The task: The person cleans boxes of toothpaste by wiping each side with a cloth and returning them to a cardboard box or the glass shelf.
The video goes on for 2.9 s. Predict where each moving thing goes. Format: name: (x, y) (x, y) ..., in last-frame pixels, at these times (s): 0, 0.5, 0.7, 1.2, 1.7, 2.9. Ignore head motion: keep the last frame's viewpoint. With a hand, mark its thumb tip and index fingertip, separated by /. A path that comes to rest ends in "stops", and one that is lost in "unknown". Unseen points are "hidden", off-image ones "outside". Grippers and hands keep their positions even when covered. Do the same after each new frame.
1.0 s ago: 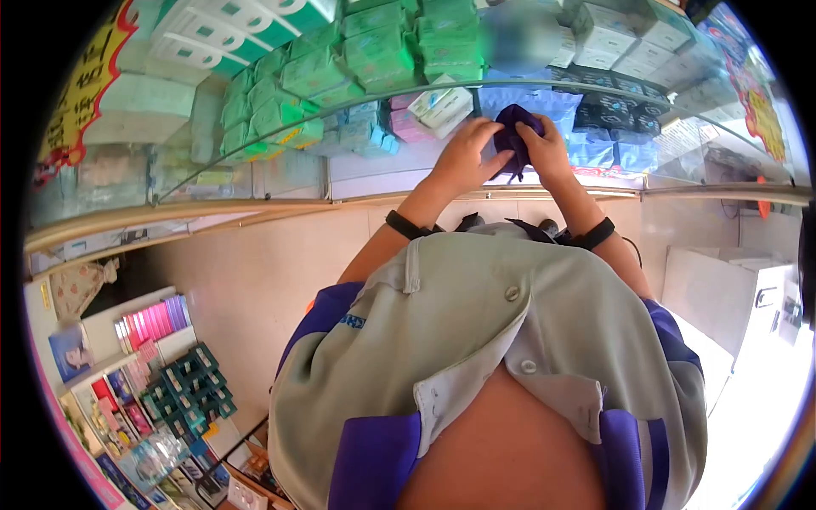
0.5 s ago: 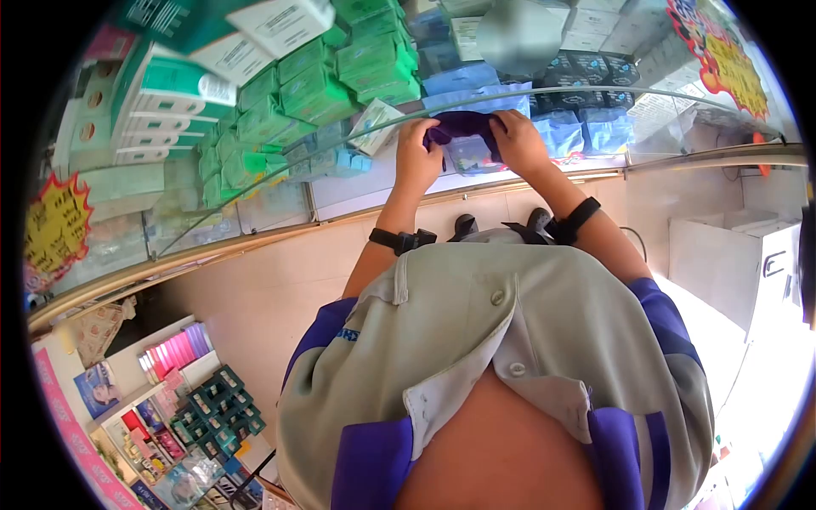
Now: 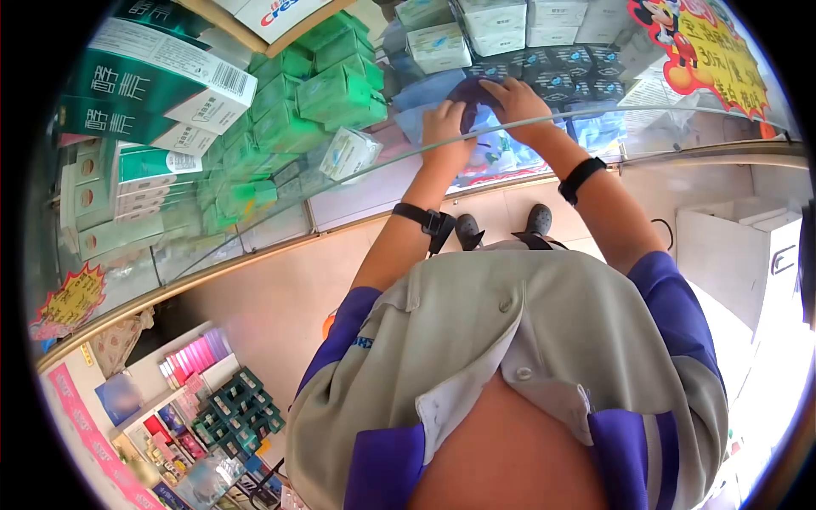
dark purple cloth: (471, 97) (462, 164) (457, 178) (417, 183) (479, 138) (432, 182)
left hand: (468, 123)/(463, 99) (441, 183)/(454, 174) (434, 192)/(450, 181) (401, 193)/(407, 182) (467, 147)/(467, 129) (413, 217)/(414, 199)
right hand: (497, 102)/(483, 78) (480, 170)/(471, 151) (472, 178)/(471, 164) (432, 187)/(435, 167) (495, 127)/(488, 113) (455, 159)/(442, 148)

